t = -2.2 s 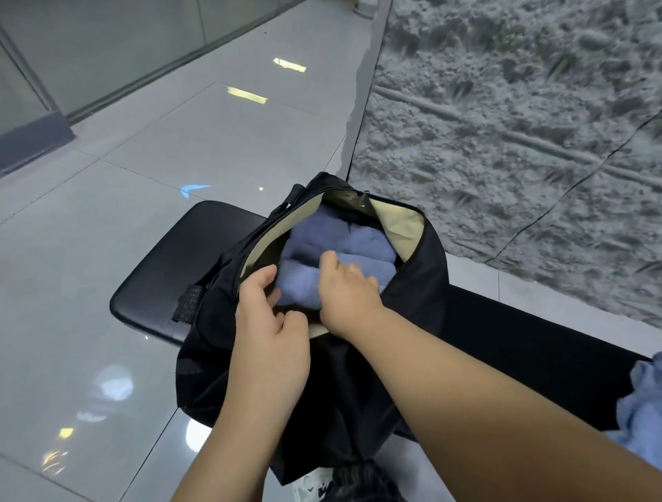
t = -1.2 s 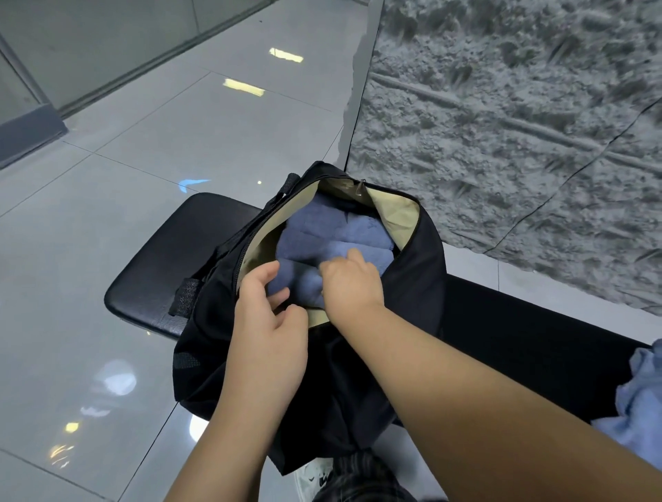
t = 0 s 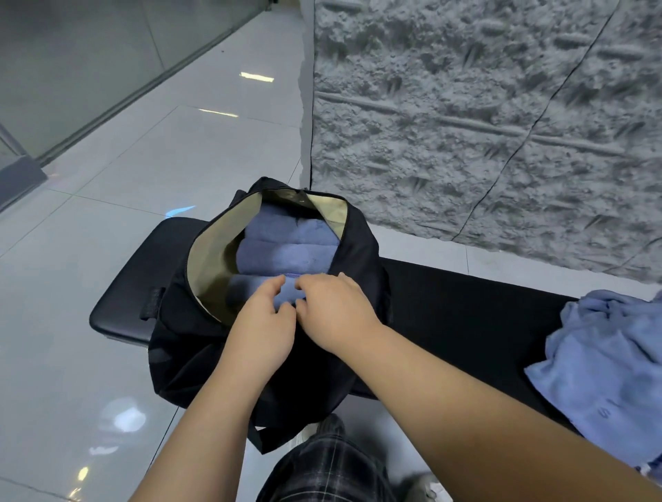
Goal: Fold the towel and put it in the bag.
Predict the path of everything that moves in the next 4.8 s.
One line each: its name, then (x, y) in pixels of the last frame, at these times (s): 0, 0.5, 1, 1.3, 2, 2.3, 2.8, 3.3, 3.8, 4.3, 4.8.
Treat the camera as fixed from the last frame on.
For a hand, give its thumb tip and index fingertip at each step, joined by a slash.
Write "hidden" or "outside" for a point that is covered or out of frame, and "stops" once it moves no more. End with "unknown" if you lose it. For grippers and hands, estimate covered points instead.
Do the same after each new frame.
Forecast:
black duffel bag: (267, 311) (270, 263) stops
blue Yoga Fitness towel: (600, 383) (600, 383) (600, 383) (584, 362) (612, 360) (595, 359) (606, 363) (610, 363) (619, 365) outside outside
left hand: (284, 301)/(285, 270) (376, 287)/(382, 262) (536, 355)/(530, 331) (561, 359)/(557, 335) outside outside outside outside outside outside unknown
right hand: (302, 296)/(298, 285) (398, 305)/(398, 269) (563, 377)/(551, 352) (581, 396)/(567, 378) outside outside outside outside outside outside unknown

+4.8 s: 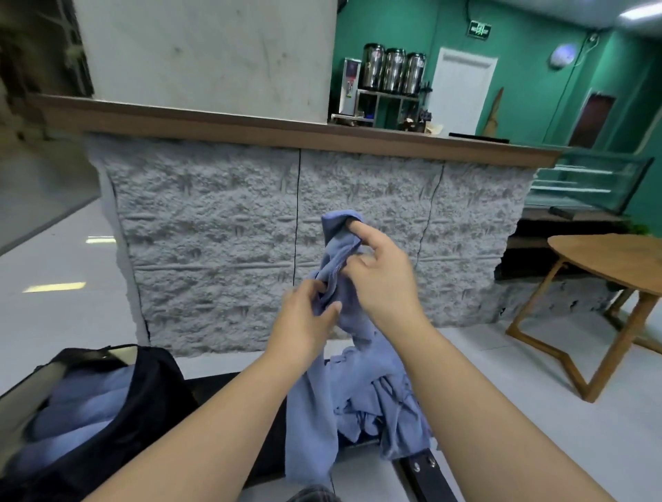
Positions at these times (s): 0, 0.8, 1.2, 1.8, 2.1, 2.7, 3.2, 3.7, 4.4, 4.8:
blue Yoga Fitness towel: (326, 347) (196, 387) (203, 369) (160, 438) (177, 451) (257, 419) outside outside outside outside
left hand: (337, 299)/(330, 297) (210, 317)/(177, 316) (117, 324)/(138, 331) (162, 288)/(151, 304) (191, 309)/(184, 311) (144, 341)/(130, 360) (190, 392)/(218, 358) (180, 345)/(176, 358) (172, 346)/(177, 367) (175, 346)/(159, 358)
right hand: (355, 253)/(349, 221) (288, 220)/(317, 242) (329, 202)/(310, 212) (185, 318)/(199, 262) (254, 281)/(227, 282) (309, 295)/(290, 313) (218, 342)/(220, 318) (204, 344)/(183, 342) (189, 351)/(174, 356) (186, 357)/(161, 349)

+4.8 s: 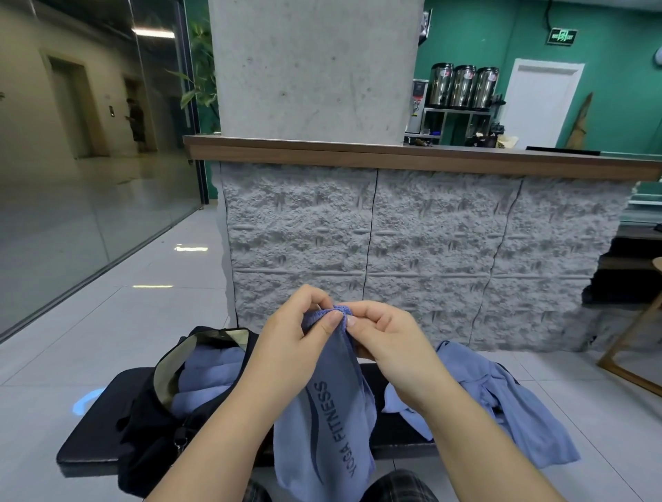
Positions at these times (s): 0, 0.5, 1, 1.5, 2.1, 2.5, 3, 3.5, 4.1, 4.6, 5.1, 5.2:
blue Yoga Fitness towel: (327, 412) (323, 415) (351, 407) (372, 343) (374, 365) (363, 342) (356, 373) (348, 366) (340, 371) (355, 393) (354, 408) (345, 412)
left hand: (339, 308)/(336, 312) (341, 308)/(323, 318) (353, 311)/(342, 311) (329, 360)/(302, 354) (274, 290)/(277, 288) (269, 291)/(275, 296) (256, 297)/(255, 300) (247, 297)/(248, 289) (234, 297)/(232, 301) (283, 315)/(294, 302) (343, 306)/(348, 302) (344, 308)/(345, 305)
right hand: (344, 317)/(328, 310) (343, 325)/(329, 316) (368, 283)/(362, 287) (466, 237)/(449, 235) (491, 281)/(481, 290) (473, 289)/(465, 295) (470, 294)/(462, 302) (477, 293)/(468, 305) (461, 298)/(455, 304) (435, 292)/(441, 301) (356, 298)/(354, 309) (353, 302)/(349, 310)

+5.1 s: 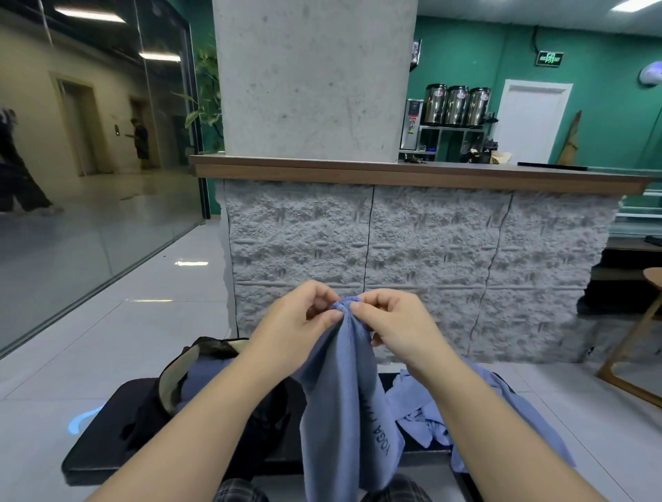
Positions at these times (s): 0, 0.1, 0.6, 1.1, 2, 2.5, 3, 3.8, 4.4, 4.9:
blue Yoga Fitness towel: (346, 402) (339, 405) (332, 404) (353, 403) (343, 369) (317, 388) (323, 431) (328, 418) (325, 404) (325, 407)
left hand: (338, 311)/(342, 307) (338, 312)/(338, 308) (339, 310)/(331, 308) (347, 326)/(345, 312) (293, 317)/(293, 314) (290, 358)/(292, 348) (303, 377)/(301, 372) (299, 360)/(298, 356) (315, 401)/(316, 397) (303, 448)/(306, 439)
right hand: (349, 303)/(347, 313) (346, 306)/(343, 314) (341, 307)/(330, 306) (354, 308)/(354, 303) (380, 314)/(375, 313) (363, 348)/(361, 352) (359, 374)/(356, 375) (350, 361)/(349, 362) (335, 400)/(335, 397) (349, 436)/(348, 439)

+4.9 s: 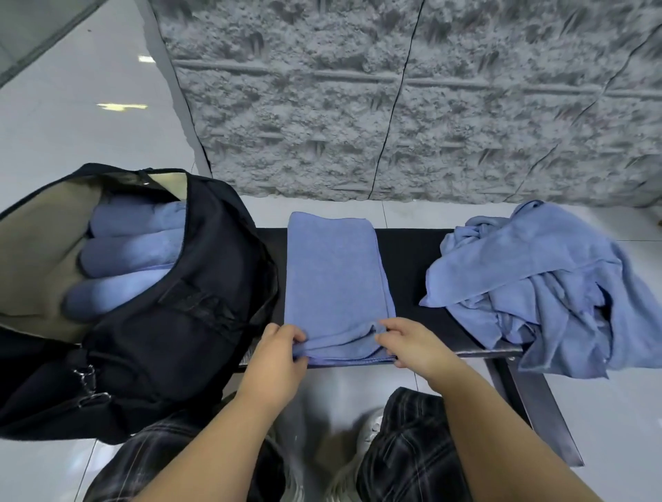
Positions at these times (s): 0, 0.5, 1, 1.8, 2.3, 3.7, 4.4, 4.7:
blue Yoga Fitness towel: (337, 290) (336, 290) (335, 291) (334, 289) (335, 289) (334, 280) stops
left hand: (301, 351)/(306, 337) (288, 357)/(303, 349) (288, 356)/(283, 353) (299, 315)/(287, 329) (312, 343)/(309, 339) (297, 333)/(312, 332) (322, 306)/(318, 318) (331, 308)/(306, 321)
right hand: (377, 338)/(373, 336) (410, 345)/(411, 339) (400, 340)/(409, 338) (383, 296)/(386, 300) (368, 331)/(356, 332) (373, 322)/(371, 323) (350, 313)/(350, 308) (361, 312)/(361, 320)

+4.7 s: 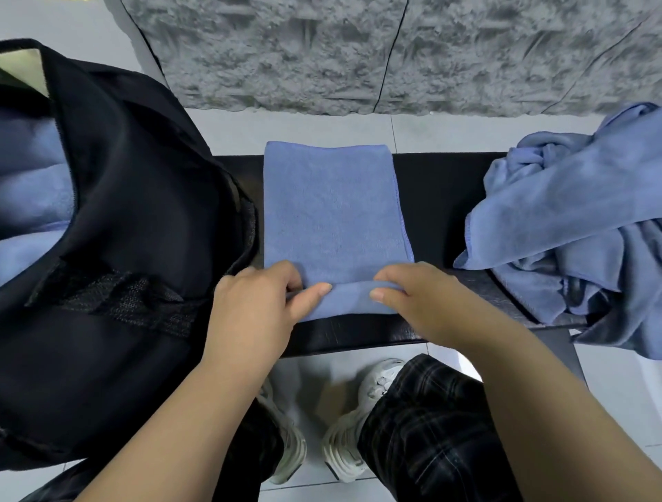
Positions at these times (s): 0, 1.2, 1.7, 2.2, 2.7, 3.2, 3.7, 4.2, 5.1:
blue Yoga Fitness towel: (335, 234) (330, 227) (333, 241) (332, 238) (339, 249) (343, 258) (340, 249) (339, 245) (344, 268)
left hand: (331, 284)/(294, 299) (319, 276)/(321, 267) (305, 274)/(317, 269) (304, 303)/(326, 263) (308, 278)/(305, 260) (310, 267)/(318, 262) (304, 282)/(308, 241) (311, 296)/(308, 239) (332, 277)/(296, 248)
right hand: (374, 284)/(373, 294) (358, 282)/(363, 277) (379, 261)/(382, 270) (370, 264)/(376, 258) (372, 287)/(364, 269) (390, 258)/(397, 256) (388, 246)/(378, 242) (376, 276)/(365, 241) (390, 254)/(373, 246)

